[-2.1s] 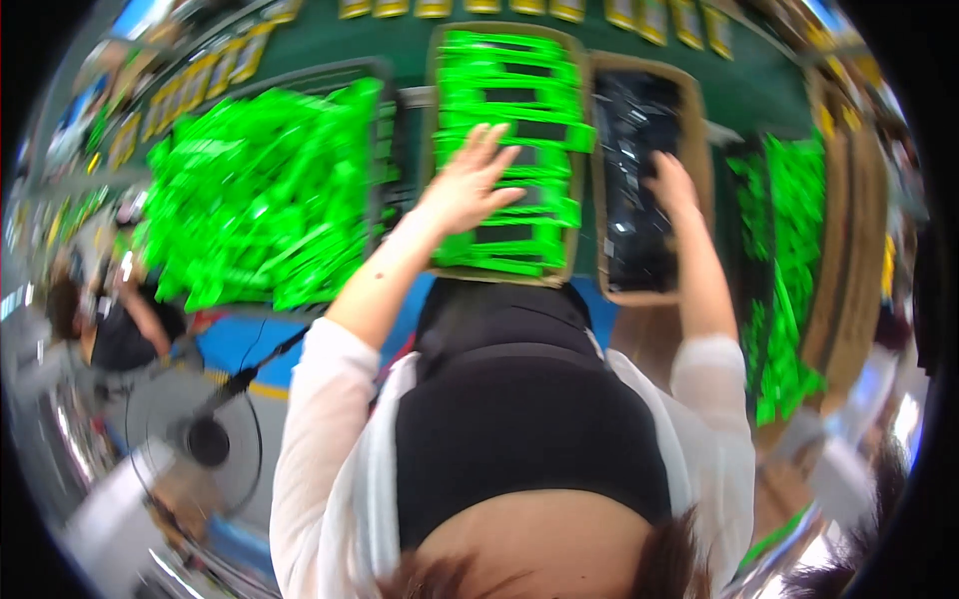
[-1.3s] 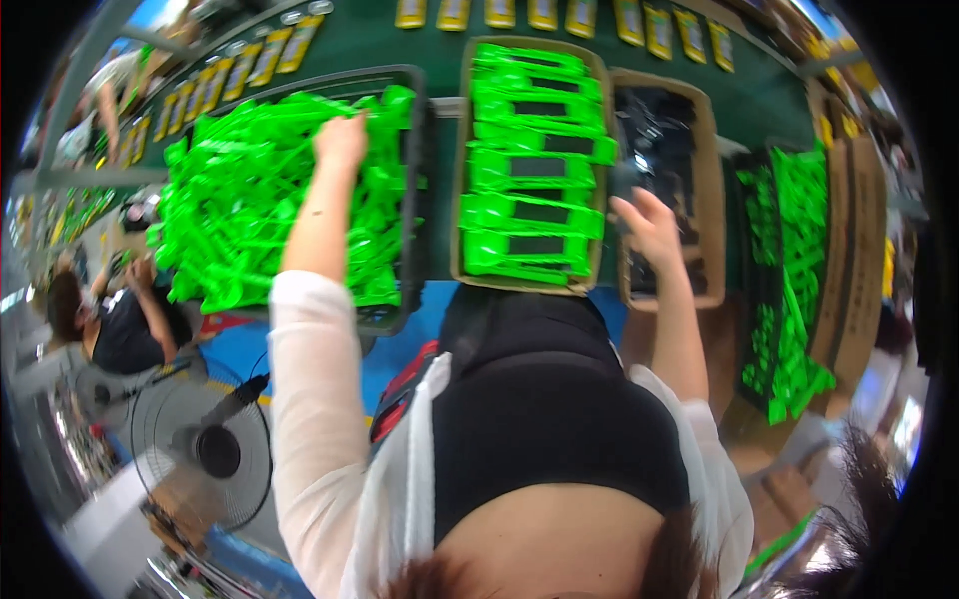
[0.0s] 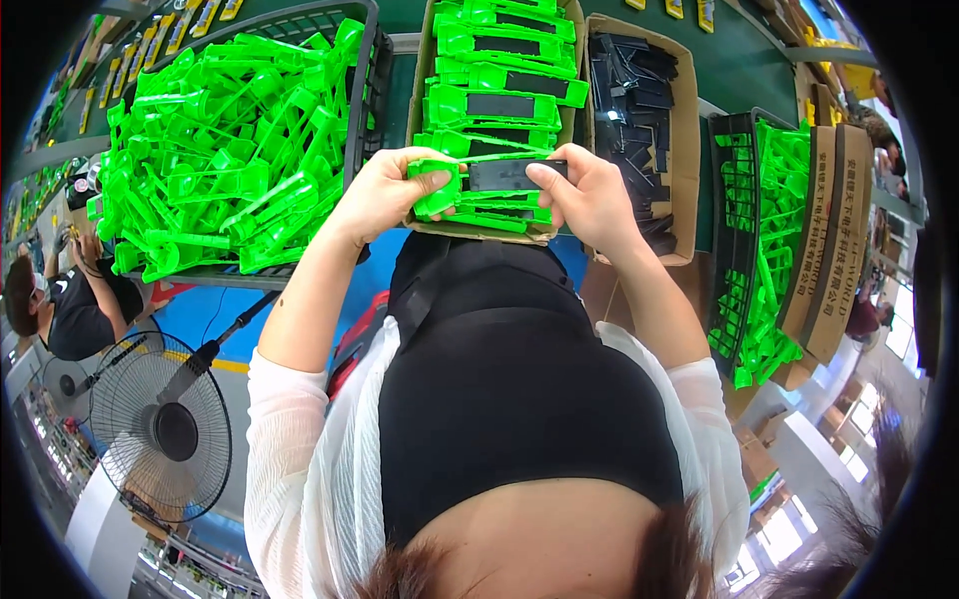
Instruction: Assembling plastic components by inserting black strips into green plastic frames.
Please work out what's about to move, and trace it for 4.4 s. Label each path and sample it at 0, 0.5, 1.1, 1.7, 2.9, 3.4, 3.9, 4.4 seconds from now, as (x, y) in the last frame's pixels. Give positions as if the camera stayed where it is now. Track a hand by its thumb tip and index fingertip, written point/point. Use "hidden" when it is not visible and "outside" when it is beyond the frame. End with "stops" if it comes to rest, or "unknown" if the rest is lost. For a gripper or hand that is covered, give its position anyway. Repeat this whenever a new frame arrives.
green plastic frame: (482, 178) (487, 173) (487, 170) (503, 137) (492, 153) stops
black strip: (514, 175) (499, 171) (496, 172) (510, 138) (505, 154) stops
left hand: (453, 175)/(464, 172) (445, 174)/(450, 169) (467, 178)/(456, 173) (535, 135)/(495, 126) (177, 85)/(133, 96) (219, 88)/(200, 80) (343, 138)/(315, 99) (295, 196)/(253, 194)
right hand: (534, 172)/(543, 180) (529, 164)/(569, 148) (519, 169)/(546, 163) (538, 173)/(534, 162) (659, 139)/(664, 142) (663, 162)/(666, 167) (658, 157)/(662, 161) (665, 157)/(670, 161)

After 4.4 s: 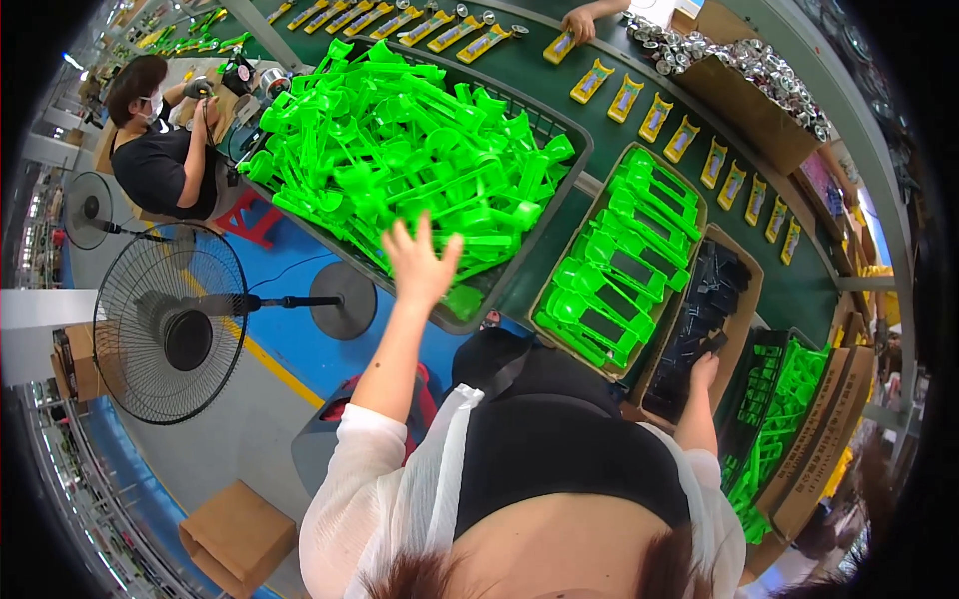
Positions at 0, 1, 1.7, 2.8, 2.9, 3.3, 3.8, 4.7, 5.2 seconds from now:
green plastic frame: hidden (478, 164) (603, 268) (597, 319) (597, 318) (600, 319) (604, 321) (609, 302) (609, 301)
black strip: (712, 344) (713, 348) (636, 328) (617, 323) (618, 322) (614, 322) (615, 324) (619, 306) (622, 304)
left hand: (455, 242)/(420, 214) (416, 187)/(431, 169) (584, 280)/(595, 291) (580, 301)/(583, 301) (580, 301)/(582, 302) (582, 305)/(584, 304) (594, 314)/(592, 308) (623, 292)/(647, 255) (464, 164)/(460, 150)
right hand: (709, 353)/(710, 357) (712, 365)/(710, 366) (643, 329)/(649, 323) (637, 335)/(646, 358) (635, 334)/(647, 359) (628, 332)/(639, 353) (627, 333)/(637, 338) (680, 354)/(696, 360) (706, 349)/(706, 351)

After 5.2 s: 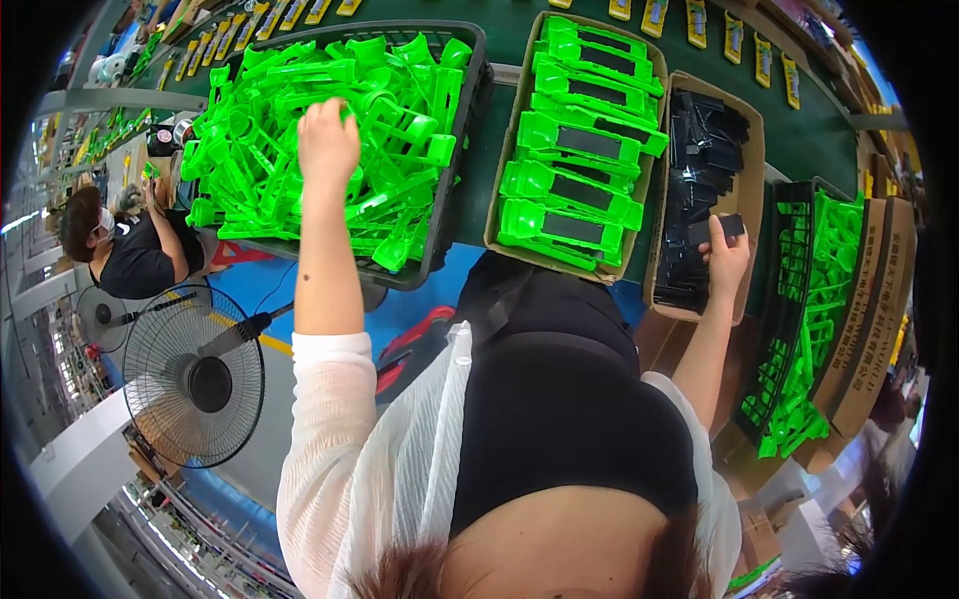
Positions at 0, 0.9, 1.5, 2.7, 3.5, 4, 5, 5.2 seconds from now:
green plastic frame: hidden (566, 167) (572, 155) (575, 160) (582, 158) (575, 158) (583, 183) (577, 210)
black strip: (715, 229) (604, 167) (582, 157) (578, 162) (587, 171) (578, 172) (634, 201) (618, 225)
left hand: (356, 121)/(347, 111) (548, 182)/(558, 170) (554, 163)/(561, 175) (555, 181)/(559, 171) (567, 195)/(567, 201) (557, 192)/(559, 191) (555, 221)/(578, 161) (547, 213)/(559, 200)
right hand: (715, 218)/(716, 219) (634, 163)/(632, 141) (635, 179)/(639, 164) (613, 174)/(627, 155) (638, 154)/(624, 146) (624, 171)/(611, 153) (654, 212)/(656, 219) (643, 230)/(641, 238)

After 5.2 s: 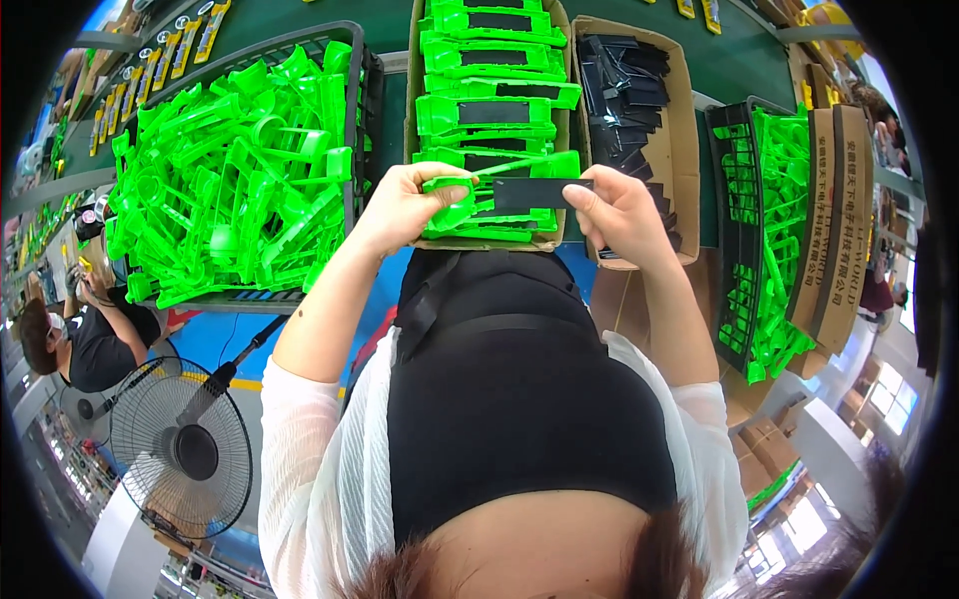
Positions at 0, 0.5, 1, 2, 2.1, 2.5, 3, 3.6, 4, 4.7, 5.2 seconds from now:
green plastic frame: (494, 186) (493, 205) (496, 202) (507, 203) (499, 214) (486, 231) (503, 185) (499, 173) (476, 173) (476, 173) hidden
black strip: (541, 193) (520, 201) (509, 201) (525, 205) (520, 220) (504, 224) (512, 184) (507, 170) (486, 171) (486, 171) hidden
green plastic frame: hidden hidden hidden hidden hidden hidden hidden hidden hidden (267, 152) (487, 172)
black strip: hidden hidden hidden hidden hidden hidden hidden hidden hidden (651, 142) (603, 160)
left hand: (464, 197)/(474, 180) (466, 199)/(474, 192) (461, 202)/(469, 193) (446, 195)/(451, 121) (439, 220)/(441, 150) (443, 243)/(430, 197) (520, 218)/(518, 168) (497, 195)/(482, 149) (266, 187)/(218, 193) (290, 181)/(264, 160) (526, 165)/(522, 150)
right hand: (569, 192)/(570, 201) (545, 198)/(553, 209) (532, 198)/(559, 188) (558, 243)/(573, 210) (555, 257)/(569, 223) (540, 254)/(544, 232) (540, 173)/(554, 167) (639, 94)/(637, 69) (631, 152)/(626, 140) (649, 157)/(655, 154) (606, 181)/(608, 182)

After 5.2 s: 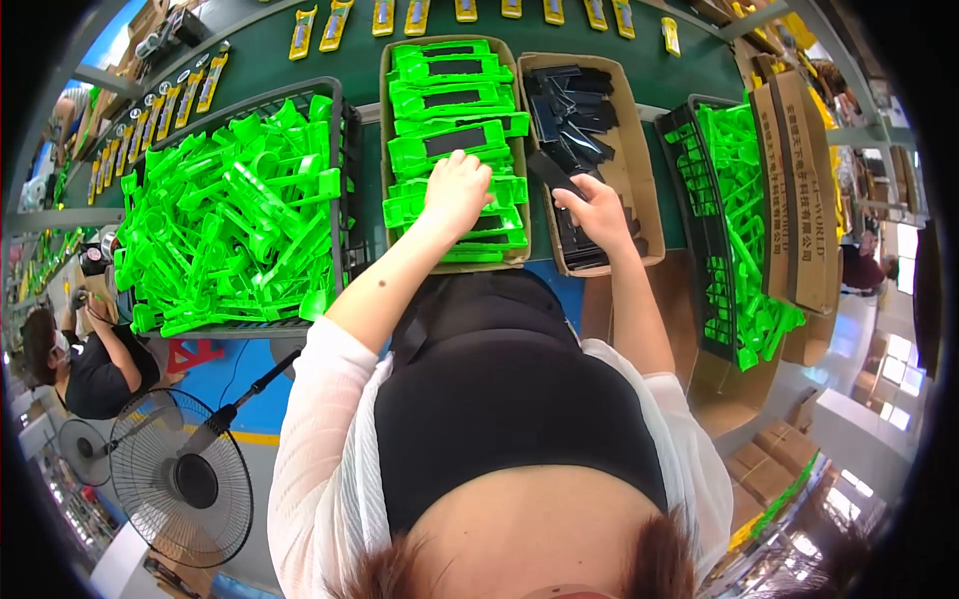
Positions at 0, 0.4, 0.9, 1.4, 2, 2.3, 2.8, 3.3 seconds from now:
green plastic frame: (454, 199) (452, 209) (465, 204) (475, 229) (482, 221) (486, 215) (451, 173) (442, 139)
black strip: (556, 177) (541, 188) (521, 214) (499, 223) (492, 217) (494, 220) (453, 158) (442, 127)
left hand: (487, 190)/(482, 177) (469, 199)/(473, 187) (430, 221)/(435, 209) (451, 225)/(460, 219) (452, 220)/(460, 216) (485, 224)/(470, 216) (459, 158)/(465, 164) (451, 118)/(478, 115)
right hand: (560, 194)/(563, 196) (554, 204)/(556, 199) (543, 207)/(541, 212) (516, 217)/(524, 220) (512, 210)/(521, 207) (503, 221)/(525, 209) (565, 155)/(577, 139) (572, 157)/(574, 142)

